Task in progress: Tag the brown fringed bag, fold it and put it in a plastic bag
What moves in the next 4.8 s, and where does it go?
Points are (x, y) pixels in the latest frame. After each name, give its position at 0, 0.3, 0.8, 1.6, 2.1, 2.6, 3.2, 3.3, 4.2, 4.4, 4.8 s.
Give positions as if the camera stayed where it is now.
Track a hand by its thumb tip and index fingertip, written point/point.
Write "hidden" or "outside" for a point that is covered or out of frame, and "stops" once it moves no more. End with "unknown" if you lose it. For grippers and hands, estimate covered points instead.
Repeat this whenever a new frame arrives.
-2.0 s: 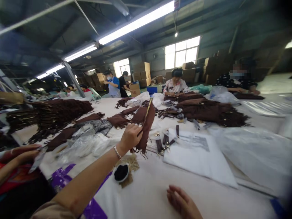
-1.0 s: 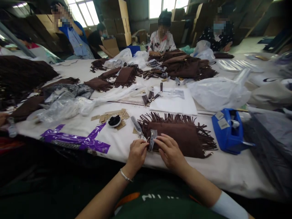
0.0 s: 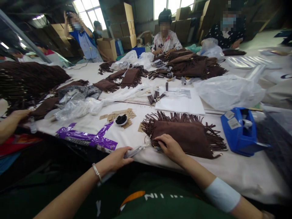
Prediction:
brown paper hang tag: (141, 128) (141, 128) (141, 128) (141, 128) (142, 125) (149, 121) (171, 135) (171, 137) hidden hidden hidden
left hand: (133, 159)/(134, 151) (147, 160)/(150, 171) (170, 157)/(173, 166) (155, 134)/(157, 138) (151, 123)/(156, 123) (160, 126)/(158, 122) (174, 135)/(173, 124) (172, 134)/(172, 124) (159, 146)/(173, 137) (157, 149)/(173, 139) (159, 152)/(175, 145)
right hand: (158, 143)/(154, 141) (150, 140)/(146, 133) (162, 161)/(158, 146) (169, 153)/(159, 142) (173, 151)/(160, 141) (170, 150)/(160, 142) (178, 154)/(172, 143) (180, 154)/(174, 143) (204, 159)/(194, 154) (215, 142)/(199, 137) (222, 134)/(208, 123)

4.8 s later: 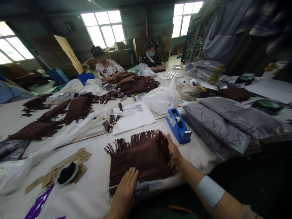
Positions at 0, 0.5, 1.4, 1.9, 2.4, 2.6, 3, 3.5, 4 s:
brown fringed bag: (141, 161) (134, 164) (135, 155) (131, 154) (133, 161) (133, 166) (135, 164) (133, 158) (130, 152)
left hand: (126, 191)/(139, 171) (130, 193)/(138, 172) (121, 141)/(126, 145) (124, 158)/(131, 145) (122, 173)/(129, 165) (103, 166)/(109, 163) (66, 172)/(66, 175) (121, 126)/(124, 127) (126, 125)/(121, 130)
right hand: (165, 140)/(156, 134) (141, 164)/(137, 153) (140, 132)/(137, 139) (138, 149)/(131, 147) (138, 143)/(131, 142) (129, 164)/(123, 156) (130, 171)/(123, 161) (129, 168)/(124, 157) (131, 143)/(125, 138)

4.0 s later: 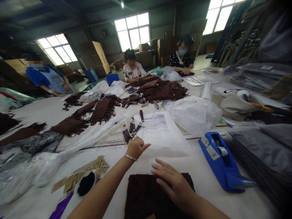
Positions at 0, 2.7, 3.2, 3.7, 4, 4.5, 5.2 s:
brown fringed bag: (159, 197) hidden hidden (169, 216) (167, 183) (169, 186) (159, 190)
clear plastic bag: (161, 135) hidden hidden (172, 210) (168, 185) (168, 183) (157, 192)
brown paper hang tag: (151, 217) hidden hidden outside (149, 190) (147, 193) (142, 197)

